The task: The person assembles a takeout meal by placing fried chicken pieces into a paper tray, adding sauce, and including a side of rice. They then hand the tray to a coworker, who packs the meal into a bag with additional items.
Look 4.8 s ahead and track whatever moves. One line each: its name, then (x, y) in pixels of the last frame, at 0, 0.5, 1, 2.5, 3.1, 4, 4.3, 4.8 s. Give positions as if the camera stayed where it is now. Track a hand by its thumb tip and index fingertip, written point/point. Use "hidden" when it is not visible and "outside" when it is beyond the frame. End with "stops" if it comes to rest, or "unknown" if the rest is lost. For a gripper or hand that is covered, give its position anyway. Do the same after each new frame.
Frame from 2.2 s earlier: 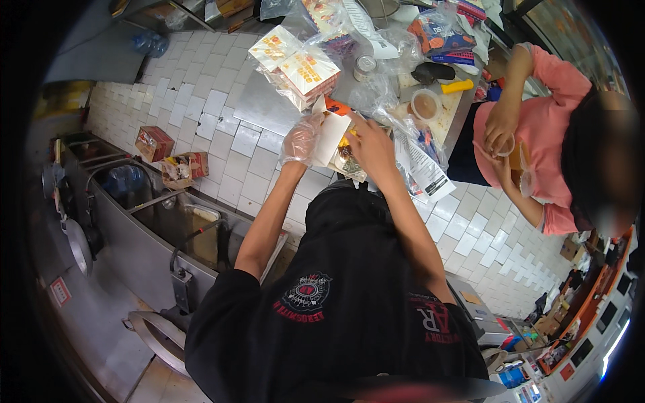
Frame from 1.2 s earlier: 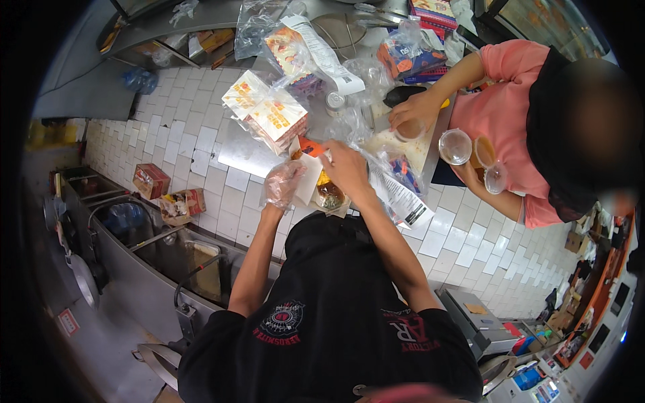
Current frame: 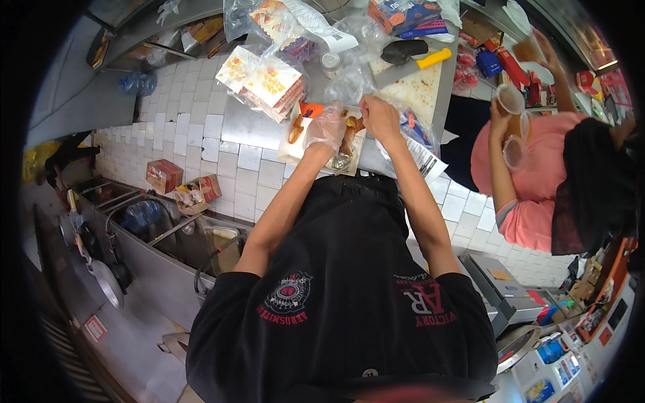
fried chicken pieces: (351, 126) (348, 123) (354, 125) (350, 117) (331, 121) (339, 127) (340, 122) (335, 126)
left hand: (339, 118)/(337, 111) (339, 118)/(332, 106) (351, 128)/(350, 121) (352, 123)/(344, 111) (324, 115)/(340, 116) (350, 117)/(345, 107) (349, 117)/(346, 109) (346, 110)/(342, 111)

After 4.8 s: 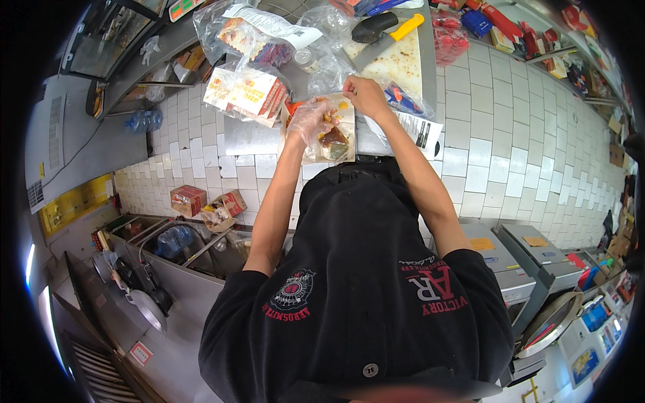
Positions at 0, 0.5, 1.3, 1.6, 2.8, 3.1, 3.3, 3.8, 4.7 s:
fried chicken pieces: (326, 118) (298, 113) (298, 121) (297, 119) (389, 60) (408, 68) (393, 58) stops
yellow-handled knife: (390, 38) (390, 38) (390, 38) (390, 38) (387, 47) (393, 48) (421, 35) (434, 55) (443, 40)
left hand: (331, 100)/(330, 101) (320, 118)/(316, 113) (310, 122)/(286, 113) (306, 116)/(290, 112) (398, 65)/(381, 58) (416, 70)/(398, 70) (401, 62)/(384, 61) (406, 71)/(377, 70) (390, 72)/(378, 61)
right hand: (346, 94)/(348, 90) (347, 93)/(348, 90) (350, 92)/(351, 89) (349, 91)/(350, 87) (409, 39)/(396, 31) (421, 43)/(410, 34) (454, 37)/(446, 28) (466, 65)/(460, 57) (475, 52)/(468, 44)

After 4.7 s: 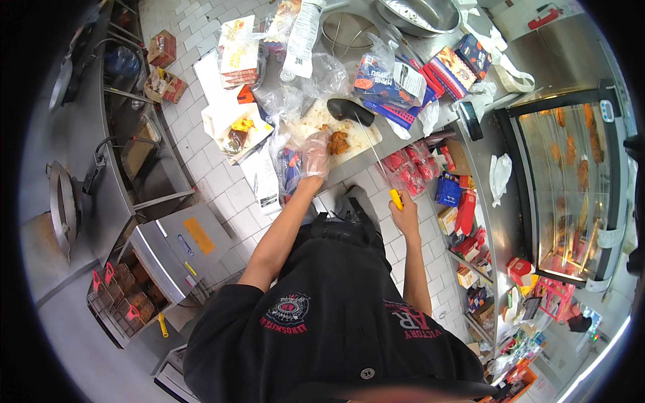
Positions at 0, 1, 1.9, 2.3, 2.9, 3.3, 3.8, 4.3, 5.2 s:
yellow-handled knife: (383, 171) (386, 161) (410, 171) (413, 161) (431, 174) (428, 166) (389, 165) (344, 151) (342, 155)
left hand: (323, 146)/(327, 131) (320, 141)/(307, 127) (333, 139)/(315, 124) (333, 125)/(316, 113) (341, 129)/(334, 130) (313, 119)/(308, 123) (317, 127)/(315, 122) (302, 127)/(319, 109) (308, 137)/(322, 117)
right hand: (392, 202)/(396, 193) (401, 184)/(400, 173) (411, 189)/(412, 179) (412, 192)/(416, 182) (429, 190)/(433, 185) (427, 183)/(429, 180) (399, 182)/(397, 181) (357, 170)/(362, 179) (350, 173)/(358, 182)

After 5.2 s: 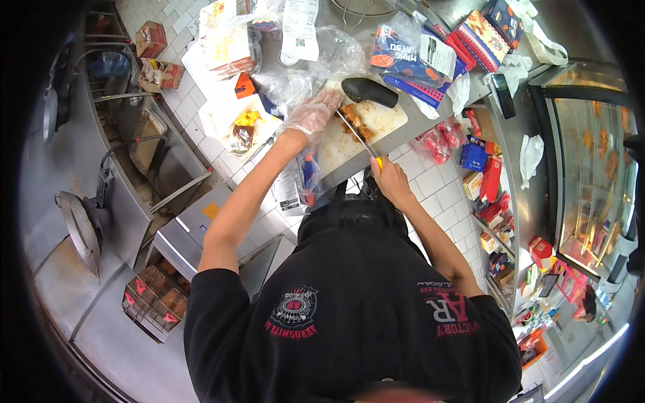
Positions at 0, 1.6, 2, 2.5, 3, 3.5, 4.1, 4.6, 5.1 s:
fried chicken pieces: (356, 123) (356, 123) (358, 113) (351, 122) (355, 120) (352, 112) (337, 111) (327, 152) (426, 190)
yellow-handled knife: (363, 141) (379, 135) (425, 131) (398, 124) (427, 133) (411, 124) (399, 114) (336, 103) (350, 128)
left hand: (323, 120)/(336, 95) (334, 112)/(318, 85) (374, 117)/(335, 89) (361, 122)/(354, 109) (365, 124)/(358, 112) (360, 115)/(356, 106) (344, 108)/(339, 103) (310, 131)/(323, 124) (430, 173)/(437, 171)
right hand: (374, 159)/(382, 166) (393, 150)/(400, 155) (431, 158)/(438, 152) (412, 148)/(420, 137) (435, 159)/(441, 154) (432, 145)/(436, 144) (413, 136)/(418, 130) (353, 128)/(355, 115) (415, 266)/(406, 269)

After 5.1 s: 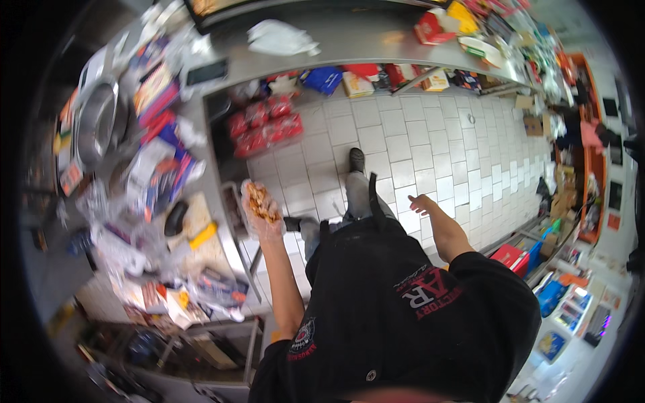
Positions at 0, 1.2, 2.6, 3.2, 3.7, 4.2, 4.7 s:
fried chicken pieces: (261, 203) (409, 115) (414, 81) (387, 40) (394, 33) (400, 26) (400, 26)
small white and yellow paper box: hidden (434, 77) (425, 98) (379, 51) (401, 20) stops
left hand: (246, 194)/(248, 183) (395, 108)/(400, 110) (420, 82)/(410, 80) (388, 30)/(386, 30) (345, 44)/(344, 47) (272, 120)/(265, 117) (324, 54)/(315, 62)
right hand: (405, 195)/(407, 204) (431, 92)/(432, 92) (441, 102)/(439, 101) (393, 56)/(392, 53) outside (330, 101)/(306, 76) (389, 73)/(386, 57)

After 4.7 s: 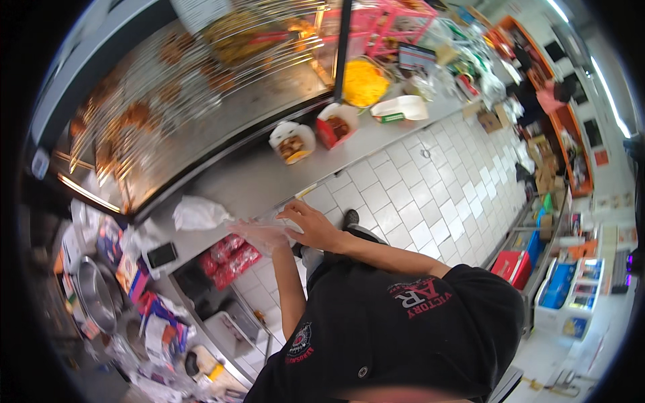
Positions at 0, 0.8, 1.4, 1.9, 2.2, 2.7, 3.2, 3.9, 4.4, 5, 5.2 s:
white paper box with green and orange labels: (400, 109) (385, 110) (436, 273) (441, 322) (448, 335) (451, 341) (458, 342) (460, 341) (455, 335) stops
left hand: (233, 228)/(235, 222) (377, 187)/(380, 186) (420, 269)/(411, 264) (438, 328)/(437, 322) (446, 342)/(444, 337) (449, 350)/(447, 344) (456, 350)/(455, 344) (458, 347)/(455, 340) (454, 342)/(453, 333) stops
right hand: (292, 228)/(282, 217) (409, 114)/(415, 117) (421, 290)/(429, 286) outside outside outside outside outside outside outside outside

